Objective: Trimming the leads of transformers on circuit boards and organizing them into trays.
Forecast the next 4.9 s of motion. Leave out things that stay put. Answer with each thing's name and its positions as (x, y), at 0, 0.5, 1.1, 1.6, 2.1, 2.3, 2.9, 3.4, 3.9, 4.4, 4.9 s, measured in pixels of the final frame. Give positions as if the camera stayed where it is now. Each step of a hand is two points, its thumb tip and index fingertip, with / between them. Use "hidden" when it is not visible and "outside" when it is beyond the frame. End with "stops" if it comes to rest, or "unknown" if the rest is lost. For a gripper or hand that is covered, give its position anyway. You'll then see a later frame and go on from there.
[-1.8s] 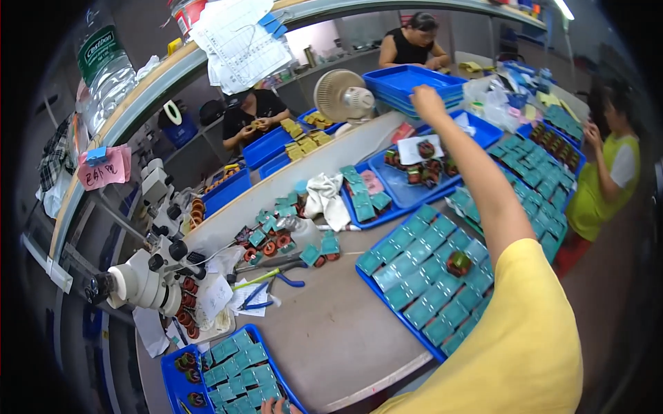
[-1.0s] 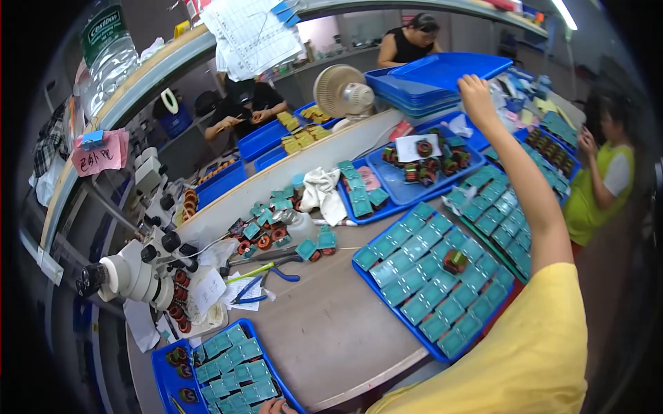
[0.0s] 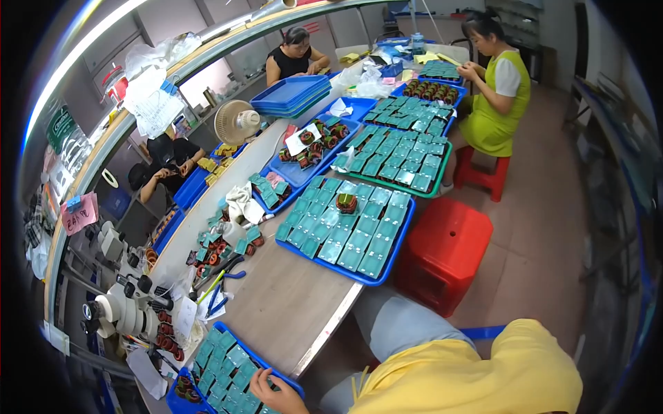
empty blue plastic tray: (482, 332) (473, 336) (557, 279) (370, 222) (309, 310) (304, 305) (304, 312) stops
green circuit board with copper coil: hidden hidden hidden hidden (288, 393) (288, 393) (288, 393) (294, 385) (329, 359) (313, 394) (311, 409)
left hand: (272, 380)/(271, 376) (272, 379)/(271, 375) (288, 379)/(278, 371) (298, 394)/(274, 383) (299, 393)/(276, 381) (302, 392)/(279, 380) (305, 400)/(282, 388) (313, 379)/(280, 384) (348, 357)/(314, 356) (334, 385)/(300, 393) (318, 412)/(294, 407)
right hand: (561, 278)/(560, 285) (561, 279)/(562, 282) (586, 254)/(594, 253) (540, 259)/(551, 219) (334, 375)/(311, 370) (337, 380)/(311, 370) (246, 277)/(245, 275) (249, 238)/(250, 239) (232, 275)/(229, 275) (235, 283)/(233, 282) (228, 258)/(227, 260)

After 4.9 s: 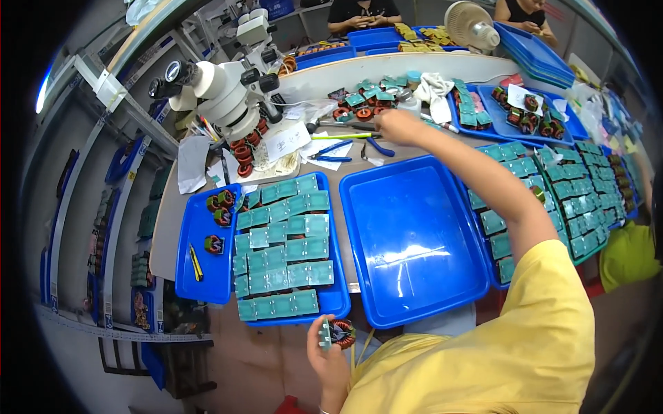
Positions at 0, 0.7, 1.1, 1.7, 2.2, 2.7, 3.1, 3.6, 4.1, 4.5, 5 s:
green circuit board with copper coil: (335, 333) (307, 349) (302, 343) (346, 362) (338, 372) (369, 387) (400, 403) (397, 387) (396, 380) (394, 386) (384, 358)
blue-handled flush cutters: (328, 154) (328, 154) (323, 154) (353, 302) (368, 357) (423, 376) (456, 389) (436, 389) (433, 382) (432, 384) (413, 363)
left hand: (337, 341)/(322, 318) (301, 365)/(304, 324) (287, 358)/(309, 325) (314, 365)/(346, 337) (320, 391)/(346, 344) (364, 411)/(365, 348) (381, 413)/(395, 370) (416, 397)/(396, 365) (415, 392)/(392, 357) (418, 400)/(392, 362) (395, 366)/(382, 354)
right hand: (384, 128)/(381, 128) (336, 159)/(327, 147) (337, 157)/(329, 138) (364, 327)/(352, 299) (356, 387)/(347, 347) (365, 406)/(391, 365) (409, 404)/(430, 378) (427, 403)/(443, 370) (427, 397)/(445, 364) (429, 396)/(440, 368) (409, 373)/(421, 359)

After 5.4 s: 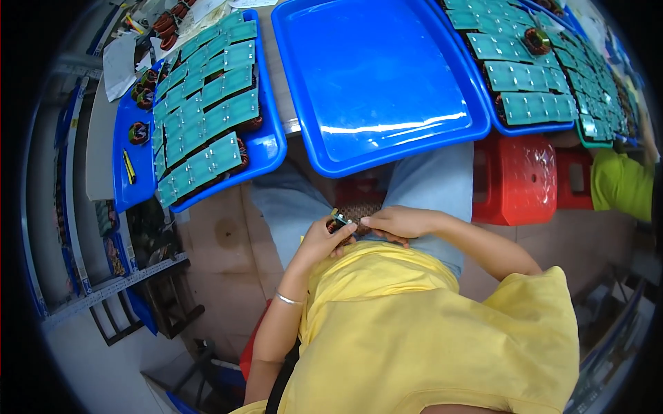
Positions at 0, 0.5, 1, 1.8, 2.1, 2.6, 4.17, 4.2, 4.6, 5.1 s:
green circuit board with copper coil: (341, 220) (333, 232) (385, 167) outside stops
green circuit board with copper coil: (228, 153) (228, 153) (228, 153) (218, 167) (273, 193) (305, 209) (329, 243) (328, 240) (288, 204) (209, 184)
blue-handled flush cutters: (365, 225) (384, 188) (377, 149) (368, 85) (362, 47) (413, 128) (428, 154) (433, 145) (375, 74) (368, 66)
left hand: (354, 227)/(348, 233) (314, 251)/(355, 226) (310, 201)/(300, 160) (220, 190)/(209, 142) (225, 223)/(269, 146) (281, 252)/(306, 172) (354, 320)/(309, 196) (351, 317)/(311, 196) (289, 260)/(294, 169) (195, 216)/(214, 164)
right hand: (367, 227)/(388, 241) (359, 251)/(342, 188) (397, 181)/(375, 134) outside (340, 139)/(348, 70) (354, 244)/(370, 140) (384, 205)/(382, 181) (388, 204)/(384, 180) (372, 94)/(379, 70) outside

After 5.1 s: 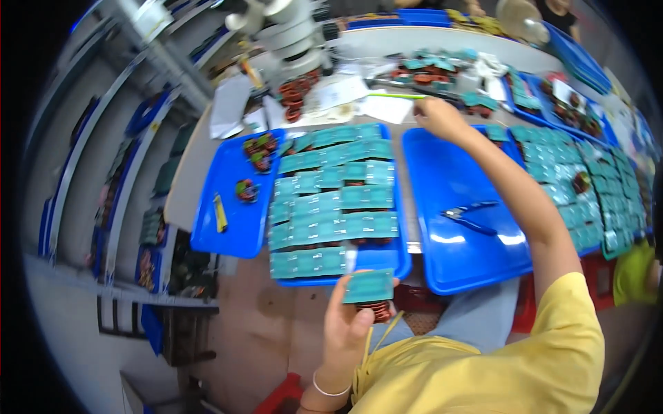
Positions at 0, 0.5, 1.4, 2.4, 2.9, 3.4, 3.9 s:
green circuit board with copper coil: (369, 290) (263, 304) (325, 342) (465, 342) (455, 348) (443, 351) (424, 346)
yellow utility knife: (220, 212) (220, 212) (351, 225) (505, 334) (484, 351) (481, 358) (502, 309)
left hand: (367, 313)/(366, 273) (275, 326)/(262, 284) (323, 376)/(328, 310) (477, 363)/(450, 319) (465, 375)/(436, 325) (454, 376)/(425, 321) (380, 352)/(438, 326)
right hand: (416, 120)/(417, 116) (208, 210)/(207, 206) (351, 253)/(304, 218) (512, 330)/(514, 303) (496, 340)/(494, 321) (481, 364)/(470, 347) (501, 312)/(496, 279)

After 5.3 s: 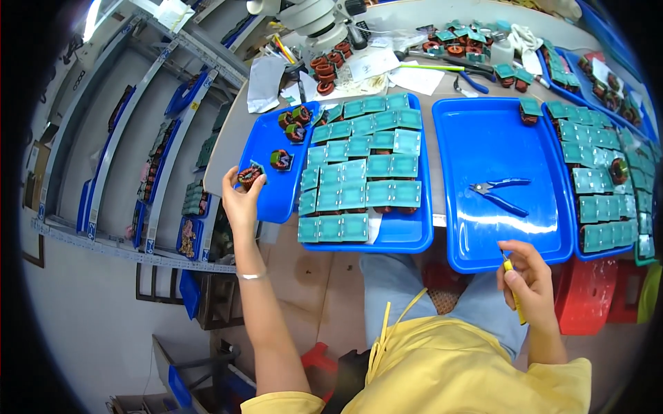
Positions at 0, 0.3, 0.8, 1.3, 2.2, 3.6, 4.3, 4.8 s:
green circuit board with copper coil: (250, 177) (254, 154) (272, 125) (278, 120) stops
green circuit board with copper coil: (407, 194) (407, 194) (407, 194) (407, 194) (407, 194) (407, 194) (407, 194) (397, 215)
yellow utility knife: (513, 285) (520, 275) (517, 246) (518, 252) hidden (512, 207) (445, 227) (423, 234)
copper coil with yellow-green top: (295, 132) (295, 132) (295, 132) (292, 133) (259, 129) hidden (269, 122) (269, 122)
left hand: (264, 176)/(244, 166) (261, 161)/(252, 143) (272, 130)/(267, 111) (291, 139)/(293, 127) (264, 135)/(254, 121) (295, 120)/(292, 106) (402, 209)/(400, 178) (403, 244)/(388, 191)
right hand: (506, 276)/(502, 245) (514, 260)/(510, 231) (512, 236)/(510, 210) (514, 237)/(510, 212) unknown

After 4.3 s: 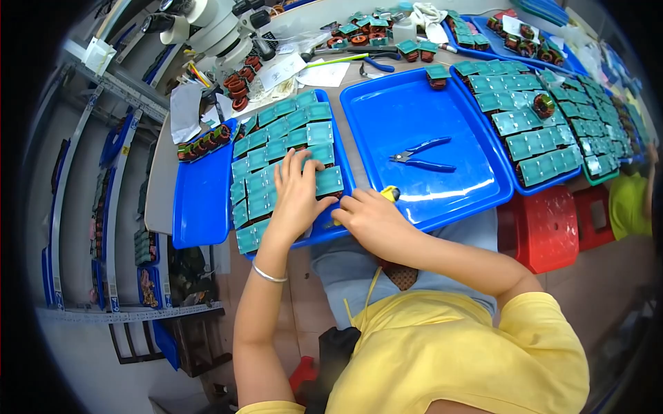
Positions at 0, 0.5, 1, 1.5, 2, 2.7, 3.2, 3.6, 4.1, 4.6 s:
green circuit board with copper coil: (328, 182) (318, 201) (386, 245) (422, 247) (424, 242) (423, 240) (437, 243) (455, 227) (467, 220) (471, 225)
blue-handled flush cutters: (418, 156) (418, 156) (439, 150) (483, 197) (490, 199) (504, 217) (496, 205) (515, 207) (530, 214) (527, 197)
yellow utility knife: (375, 202) (353, 213) stops
left hand: (331, 198)/(320, 168) (328, 221)/(305, 178) (375, 280)/(384, 206) (393, 272)/(413, 228) (394, 265)/(403, 227) (397, 262)/(402, 230) (406, 256)/(433, 234) (425, 234)/(443, 220) (438, 233)/(445, 212) (438, 234)/(464, 212)
right hand: (352, 226)/(344, 220) (395, 180)/(389, 159) (442, 173)/(436, 141) (448, 252)/(455, 207) (447, 248)/(458, 201) (445, 261)/(466, 192) (453, 254)/(469, 199) (464, 246)/(489, 188) (482, 240)/(505, 186) (492, 241)/(500, 187)

